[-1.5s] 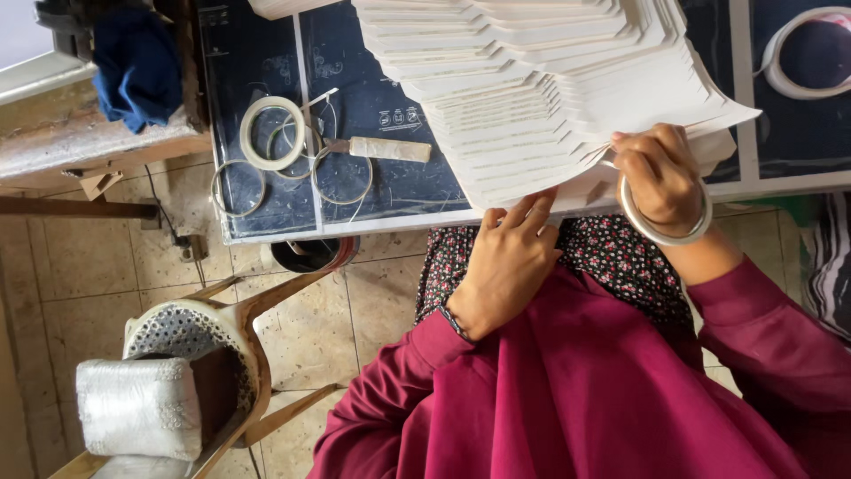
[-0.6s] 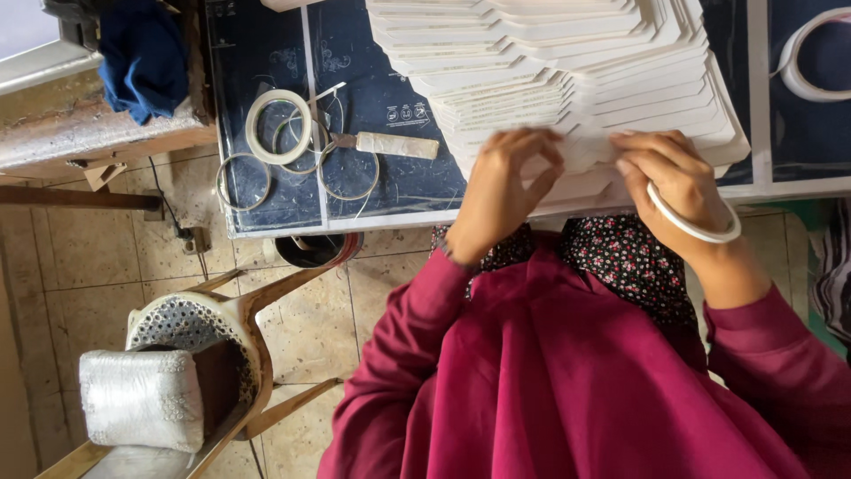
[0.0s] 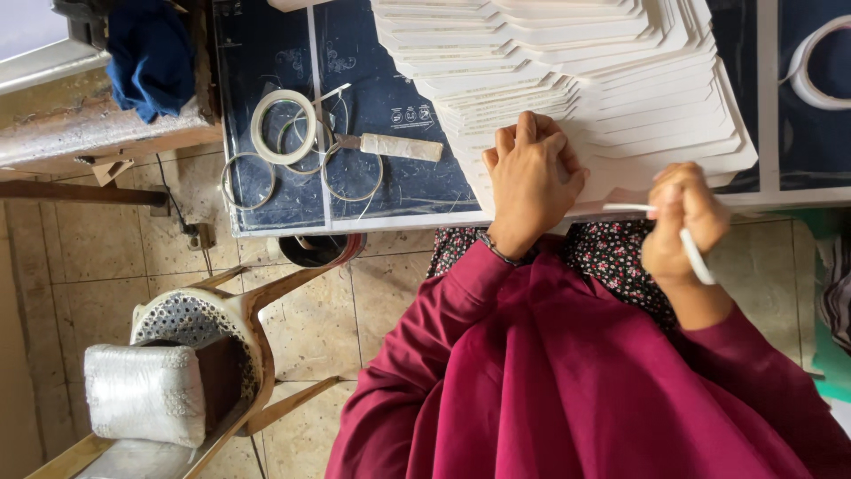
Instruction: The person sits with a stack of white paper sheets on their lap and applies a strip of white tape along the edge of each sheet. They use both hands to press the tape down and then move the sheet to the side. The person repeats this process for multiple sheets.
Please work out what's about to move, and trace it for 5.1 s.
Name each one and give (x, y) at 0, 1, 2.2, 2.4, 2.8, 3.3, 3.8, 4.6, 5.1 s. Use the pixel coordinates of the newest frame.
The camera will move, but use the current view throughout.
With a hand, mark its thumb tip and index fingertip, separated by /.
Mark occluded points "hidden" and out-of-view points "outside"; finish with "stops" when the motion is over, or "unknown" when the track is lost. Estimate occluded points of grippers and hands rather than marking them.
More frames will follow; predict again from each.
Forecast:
thin white tape roll: (694, 253) (689, 223) (688, 234) (687, 220) (692, 239) (630, 230) (619, 227) (700, 240) (701, 223)
left hand: (586, 185)/(569, 179) (499, 217)/(492, 215) (562, 254)/(558, 253) (572, 223)/(561, 234) (595, 186)/(579, 180) (483, 176)/(483, 171) (499, 217)/(489, 212) (573, 247)/(587, 222) (574, 189)/(577, 178)
right hand: (681, 198)/(656, 221) (613, 187)/(637, 203) (650, 171)/(642, 198) (643, 164)/(629, 180) (646, 177)/(654, 186) (553, 201)/(552, 215) (549, 197)/(571, 210) (648, 186)/(653, 201) (628, 176)/(626, 174)

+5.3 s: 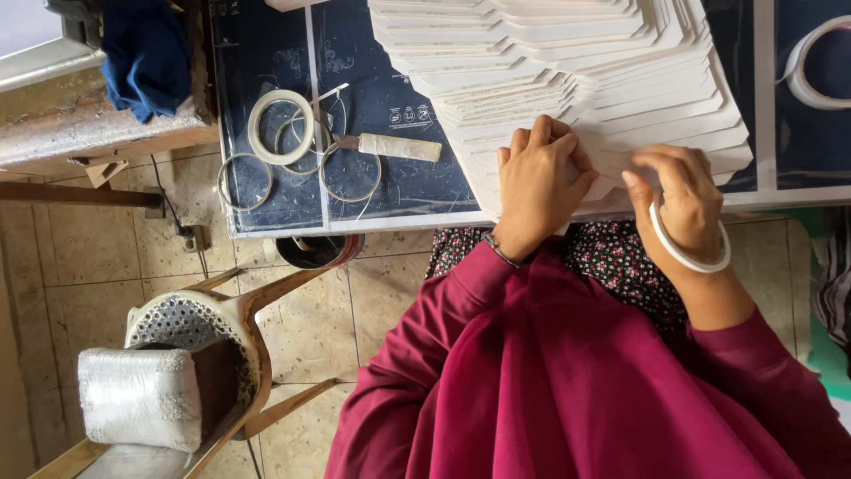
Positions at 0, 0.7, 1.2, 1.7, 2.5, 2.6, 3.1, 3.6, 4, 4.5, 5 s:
thin white tape roll: (690, 236) (687, 245) (623, 229) (602, 231) (703, 231) (697, 235) (701, 224) (688, 252) (602, 231) (699, 219) (705, 230)
left hand: (595, 184)/(580, 178) (593, 185)/(578, 180) (478, 197)/(478, 189) (499, 218)/(489, 214) (582, 252)/(598, 232) (563, 248)/(578, 219) (580, 186)/(579, 177) (588, 186)/(575, 180) (487, 210)/(483, 207) (500, 218)/(495, 218) (585, 252)/(596, 234)
right hand: (631, 175)/(637, 168) (650, 185)/(658, 210) (545, 202)/(549, 222) (529, 195)/(553, 215) (626, 196)/(648, 199) (656, 178)/(653, 200) (627, 176)/(623, 172) (649, 188)/(648, 219) (527, 200)/(545, 224) (615, 187)/(642, 201) (630, 200)/(653, 197)

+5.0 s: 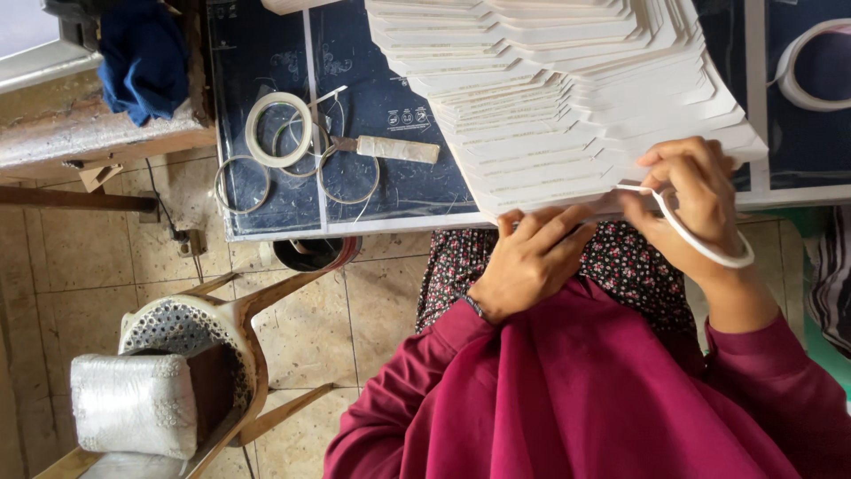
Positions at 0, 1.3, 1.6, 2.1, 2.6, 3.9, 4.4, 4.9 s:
thin white tape roll: (703, 229) (683, 221) (607, 224) (692, 218) (697, 232) (640, 228) (627, 228) (675, 235)
left hand: (585, 252)/(596, 233) (541, 163)/(543, 155) (485, 211)/(483, 208) (496, 220)/(491, 217) (586, 250)/(599, 229) (497, 170)/(498, 159) (498, 223)/(487, 217) (566, 228)/(584, 209)
right hand: (629, 200)/(652, 197) (597, 189)/(597, 217) (527, 198)/(542, 221) (611, 189)/(635, 203) (611, 202)/(643, 197) (562, 207)/(570, 228) (555, 204)/(575, 213) (593, 196)/(632, 207)

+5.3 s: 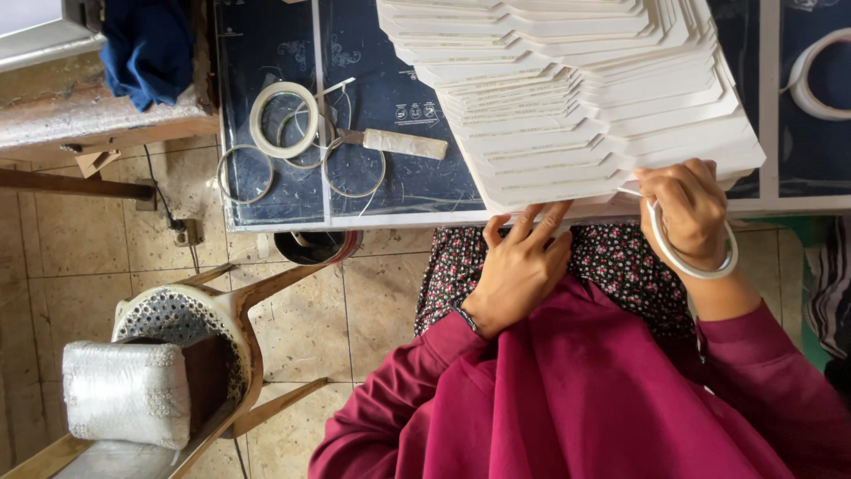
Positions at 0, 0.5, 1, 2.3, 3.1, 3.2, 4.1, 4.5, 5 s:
thin white tape roll: (693, 239) (707, 240) (671, 233) (715, 241) (691, 246) (687, 267) (671, 225) (680, 236) (686, 231)
left hand: (569, 254)/(568, 247) (599, 187)/(585, 182) (533, 164)/(535, 152) (577, 253)/(589, 232) (594, 186)/(583, 181) (595, 188)/(584, 183) (505, 219)/(497, 214) (551, 224)/(560, 212) (567, 258)/(561, 258)
right hand: (648, 175)/(649, 198) (651, 178)/(645, 169) (589, 198)/(591, 225) (671, 185)/(667, 199) (649, 188)/(655, 201) (664, 215)/(658, 237) (593, 198)/(615, 208) (599, 196)/(638, 211) (643, 167)/(648, 194)

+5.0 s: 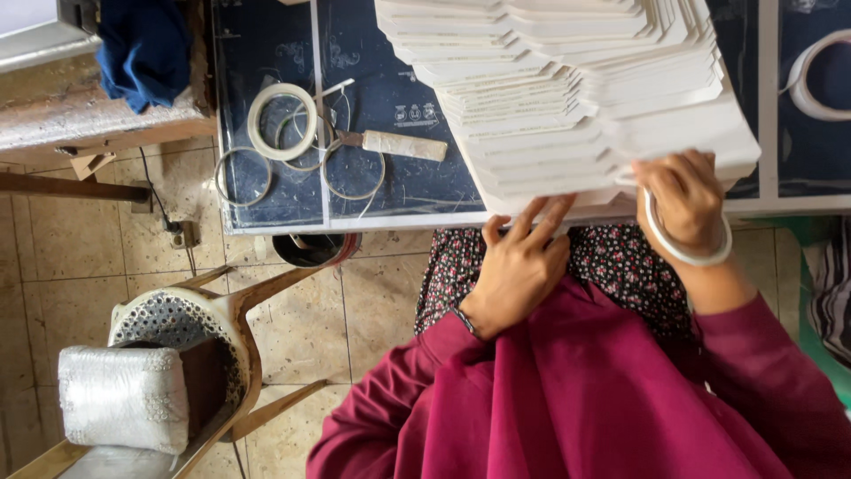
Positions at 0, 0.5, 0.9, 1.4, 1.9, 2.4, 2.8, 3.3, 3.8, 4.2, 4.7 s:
thin white tape roll: (687, 228) (692, 242) (663, 227) (618, 230) (680, 228) (681, 214) (700, 231) (661, 212) (616, 229) (681, 229) (687, 237)
left hand: (568, 257)/(562, 257) (600, 186)/(584, 179) (530, 167)/(535, 158) (503, 217)/(495, 211) (571, 230)/(586, 209) (567, 249)/(561, 253) (596, 185)/(579, 179) (512, 168)/(508, 164) (503, 219)/(493, 214) (517, 219)/(515, 221) (563, 250)/(577, 220)
right hand: (642, 165)/(648, 191) (650, 183)/(653, 191) (582, 195)/(585, 222) (548, 202)/(570, 214) (602, 195)/(636, 208) (636, 159)/(637, 182) (648, 175)/(646, 173) (572, 204)/(572, 222) (549, 197)/(566, 212) (599, 196)/(637, 210) (645, 176)/(642, 202)

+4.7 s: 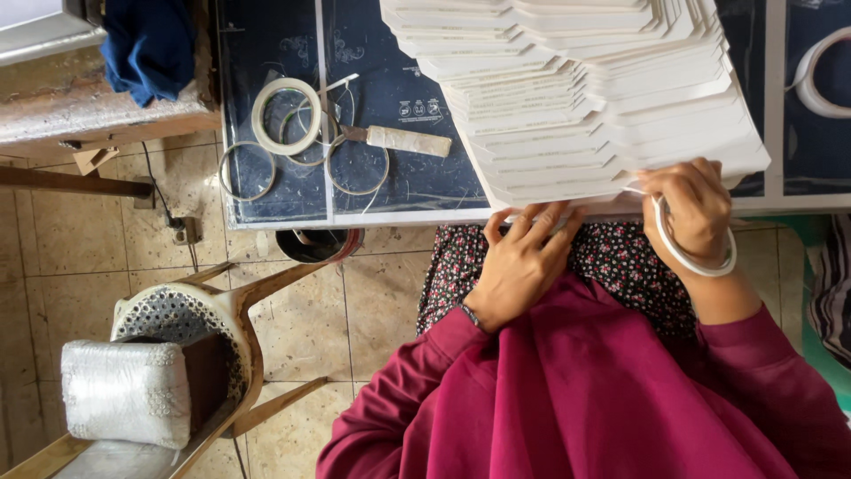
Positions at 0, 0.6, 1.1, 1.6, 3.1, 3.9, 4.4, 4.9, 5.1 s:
thin white tape roll: (695, 238) (701, 241) (655, 224) (627, 230) (713, 245) (616, 230) (703, 224) (716, 234) (694, 229)
left hand: (570, 248)/(585, 218) (606, 185)/(589, 177) (509, 170)/(507, 171) (511, 218)/(501, 213) (605, 187)/(590, 182) (502, 209)/(495, 206) (514, 213)/(509, 214) (583, 248)/(593, 225) (569, 256)/(571, 248)
right hand: (654, 176)/(651, 201) (655, 179)/(660, 182) (573, 202)/(573, 211) (557, 198)/(577, 217) (661, 183)/(667, 167) (541, 194)/(555, 219) (617, 188)/(652, 207) (671, 185)/(671, 197) (654, 169)/(648, 190)

